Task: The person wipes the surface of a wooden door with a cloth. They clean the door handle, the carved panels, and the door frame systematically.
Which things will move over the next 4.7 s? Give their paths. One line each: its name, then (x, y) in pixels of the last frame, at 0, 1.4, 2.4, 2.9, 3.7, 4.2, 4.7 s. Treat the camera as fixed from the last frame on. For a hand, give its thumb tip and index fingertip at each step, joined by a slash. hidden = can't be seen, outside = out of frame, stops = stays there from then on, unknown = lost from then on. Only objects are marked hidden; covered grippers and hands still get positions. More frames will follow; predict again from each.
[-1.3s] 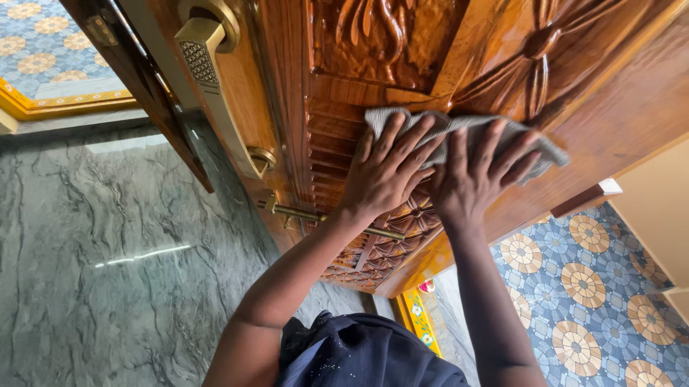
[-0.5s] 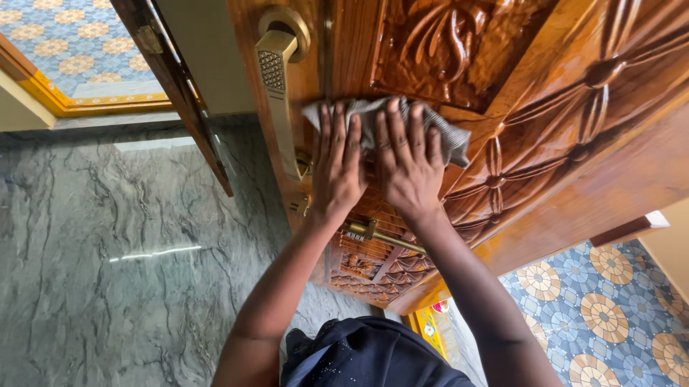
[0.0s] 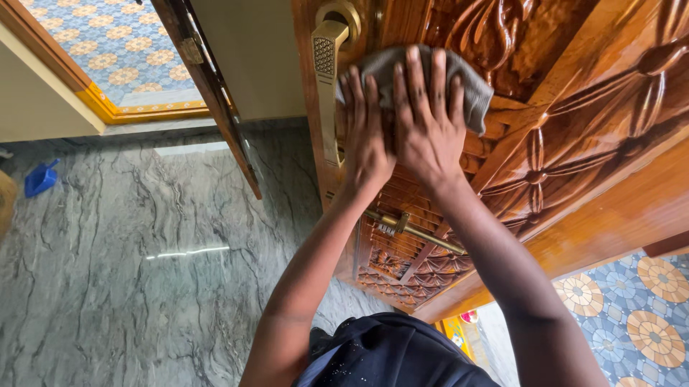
gray cleaning cloth: (407, 84) (319, 143) (324, 160) (383, 190) (626, 221) outside outside
left hand: (390, 115)/(364, 82) (324, 144)/(322, 121) (349, 166)/(311, 128) (399, 206)/(364, 170) (611, 246)/(621, 201) unknown
right hand: (403, 108)/(402, 64) (365, 210)/(358, 189) (384, 215)/(386, 198) (428, 214)/(430, 200) (615, 262)/(642, 238) outside outside

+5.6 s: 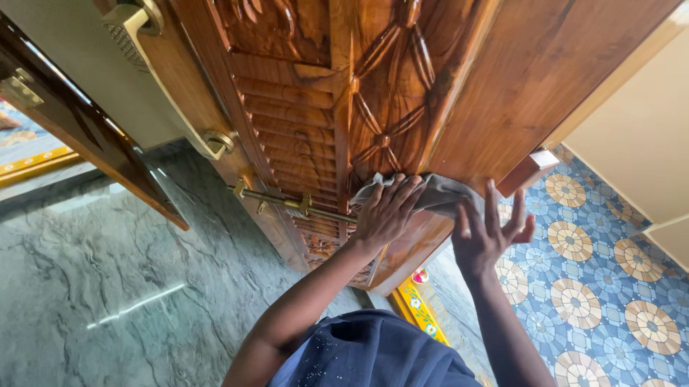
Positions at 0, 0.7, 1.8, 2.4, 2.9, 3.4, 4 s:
gray cleaning cloth: (428, 195) (436, 182) (472, 47) (419, 188) (394, 135) outside (254, 64)
left hand: (415, 205)/(423, 181) (421, 208)/(425, 170) (452, 92)/(460, 38) (406, 210)/(405, 182) (387, 164)/(372, 119) (347, 20)/outside (243, 88)/(201, 43)
right hand: (461, 204)/(465, 200) (447, 196)/(465, 175) (467, 78)/(508, 27) (414, 205)/(436, 184) (388, 155)/(406, 119) unknown

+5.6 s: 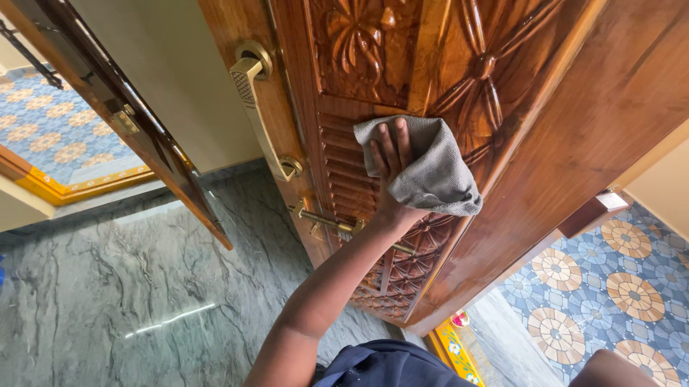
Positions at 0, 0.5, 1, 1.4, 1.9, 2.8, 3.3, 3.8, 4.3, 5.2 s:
gray cleaning cloth: (428, 163) (440, 157) (434, 159) (469, 165) (471, 168) (482, 190) (522, 154) (477, 234) (461, 226) (308, 119)
left hand: (459, 181)/(438, 133) (470, 177)/(448, 124) (445, 170)/(431, 128) (467, 187)/(444, 135) (463, 189)/(443, 137) (465, 204)/(447, 149) (494, 183)/(479, 132) (453, 247)/(454, 227) (436, 241)/(429, 210) (333, 191)/(292, 160)

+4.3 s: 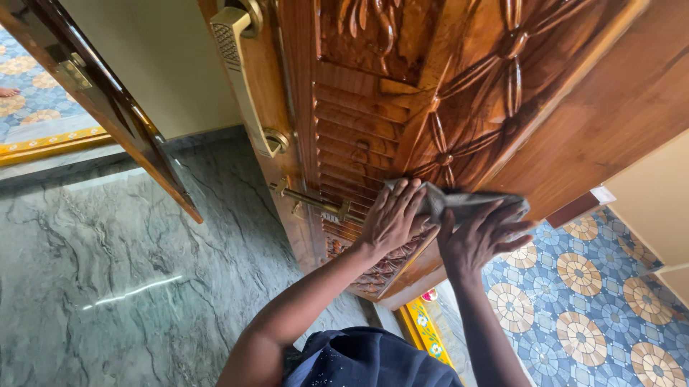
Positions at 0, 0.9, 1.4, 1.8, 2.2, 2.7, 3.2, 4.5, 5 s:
gray cleaning cloth: (452, 204) (303, 86) (356, 160) (453, 202) (475, 223) (358, 197) (295, 179) (356, 205) (269, 170)
left hand: (426, 218)/(421, 187) (326, 165)/(283, 130) (352, 199)/(327, 158) (439, 240)/(434, 197) (455, 241)/(471, 215) (322, 204)/(330, 192) (283, 192)/(277, 179) (340, 213)/(340, 191) (267, 183)/(253, 158)
right hand: (444, 213)/(500, 202) (272, 108)/(264, 71) (368, 170)/(372, 140) (476, 217)/(498, 196) (468, 231)/(502, 219) (343, 206)/(377, 191) (291, 199)/(296, 175) (343, 227)/(361, 201) (263, 188)/(266, 165)

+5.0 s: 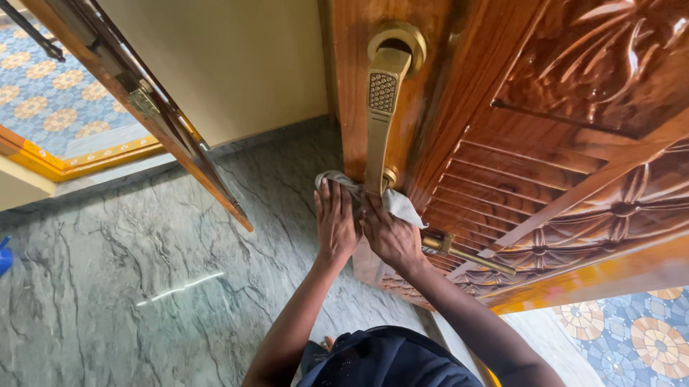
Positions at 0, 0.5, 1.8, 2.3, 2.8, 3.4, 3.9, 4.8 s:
gray cleaning cloth: (366, 200) (385, 197) (424, 182) (394, 150) (447, 149) (404, 140) (425, 187) outside
left hand: (360, 213)/(343, 185) (362, 202)/(361, 191) (395, 215)/(391, 187) (385, 204)/(389, 191) (386, 201)/(394, 185) (369, 211)/(377, 197) (390, 225)/(391, 204) (642, 197)/(674, 149)
right hand: (364, 224)/(367, 197) (409, 213)/(397, 199) (455, 183)/(451, 171) (400, 173)/(384, 158) (411, 157)/(407, 122) (388, 171)/(355, 124) (419, 200)/(412, 166) outside

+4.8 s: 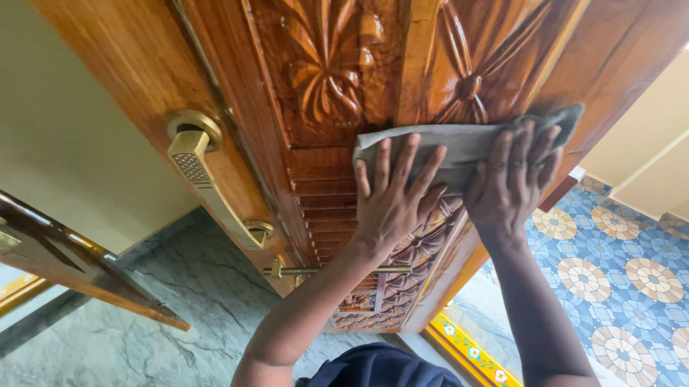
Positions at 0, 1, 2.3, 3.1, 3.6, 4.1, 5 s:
gray cleaning cloth: (465, 153) (451, 257) (267, 260) (469, 228) (382, 216) (295, 169) (498, 184)
left hand: (446, 191)/(440, 153) (444, 288)/(444, 264) (282, 274)/(240, 255) (457, 246)/(468, 222) (376, 238)/(363, 212) (335, 216)/(285, 188) (482, 208)/(488, 178)
right hand: (487, 160)/(508, 130) (443, 273)/(458, 252) (291, 274)/(270, 254) (486, 241)/(518, 221) (376, 236)/(409, 203) (303, 188)/(278, 161) (503, 197)/(557, 180)

